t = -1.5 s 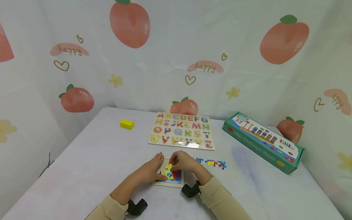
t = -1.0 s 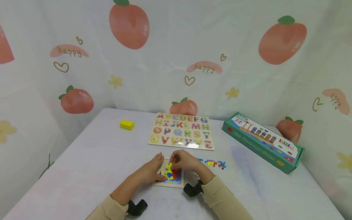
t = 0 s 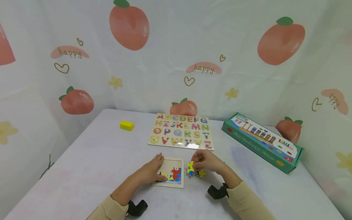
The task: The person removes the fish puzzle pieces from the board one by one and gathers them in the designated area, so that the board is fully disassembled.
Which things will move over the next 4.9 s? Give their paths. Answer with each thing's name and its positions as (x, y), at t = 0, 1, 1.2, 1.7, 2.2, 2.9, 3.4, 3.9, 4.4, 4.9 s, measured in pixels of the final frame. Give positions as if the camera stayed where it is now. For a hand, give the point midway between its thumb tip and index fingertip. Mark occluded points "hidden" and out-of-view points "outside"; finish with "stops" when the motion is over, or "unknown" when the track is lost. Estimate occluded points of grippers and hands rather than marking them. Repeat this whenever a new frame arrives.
yellow fish-body puzzle piece: (191, 168) (211, 174) stops
right hand: (190, 165) (210, 171) (211, 171) (211, 172) (210, 172) (211, 173) (210, 173) (200, 163) (178, 167) (174, 171)

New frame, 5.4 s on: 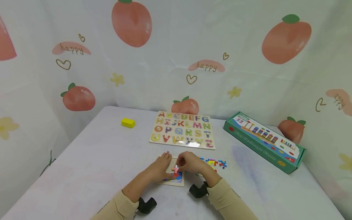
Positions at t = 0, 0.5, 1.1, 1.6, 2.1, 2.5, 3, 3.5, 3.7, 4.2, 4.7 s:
red fish-tail puzzle piece: (177, 170) (177, 170) (178, 168) (193, 168) (212, 171) (223, 173) stops
right hand: (176, 170) (177, 169) (178, 167) (193, 167) (210, 168) (223, 172) stops

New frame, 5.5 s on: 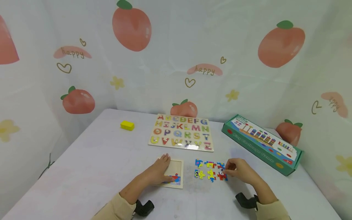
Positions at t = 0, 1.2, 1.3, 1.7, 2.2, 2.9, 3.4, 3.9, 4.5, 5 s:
light blue corner puzzle piece: hidden (158, 179) (158, 179) (159, 177) (159, 177) (160, 176) (168, 175) (180, 177) (194, 184) (197, 186)
left hand: (170, 170) (157, 174) (157, 174) (157, 174) (157, 174) (157, 174) (158, 174) (159, 171) (160, 169) unknown
right hand: (223, 174) (160, 175) (159, 176) (159, 178) (159, 177) (160, 174) (168, 171) (180, 174) (194, 181) (196, 184)

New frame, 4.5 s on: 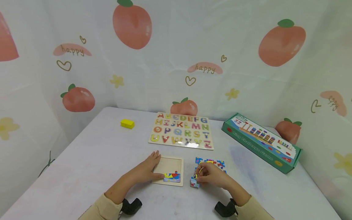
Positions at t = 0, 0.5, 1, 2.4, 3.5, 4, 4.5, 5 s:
right hand: (194, 179) (196, 182) (197, 182) (198, 180) (167, 176) (167, 178) (168, 177) (170, 173)

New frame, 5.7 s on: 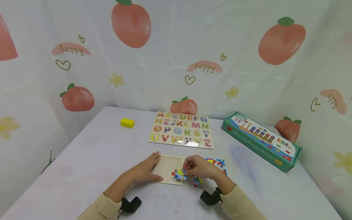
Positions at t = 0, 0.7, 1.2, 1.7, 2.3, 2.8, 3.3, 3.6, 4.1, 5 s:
yellow and blue edge puzzle piece: (180, 175) (202, 179) (211, 184) stops
right hand: (182, 174) (202, 178) (211, 182) (211, 185) (213, 184) (212, 185) (212, 185) (212, 185) (211, 182) (186, 172)

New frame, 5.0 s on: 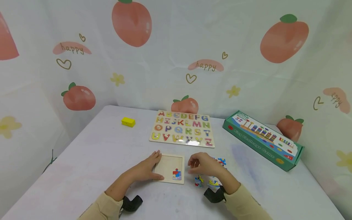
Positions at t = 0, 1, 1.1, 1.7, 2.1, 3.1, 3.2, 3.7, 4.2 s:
red and blue corner puzzle piece: (177, 175) (177, 174) (177, 173) (177, 173) (177, 173) (184, 171) (189, 172) (205, 178) (220, 184)
right hand: (187, 171) (174, 177) (174, 176) (175, 175) (175, 175) (181, 170) (185, 171) (204, 177) (220, 184)

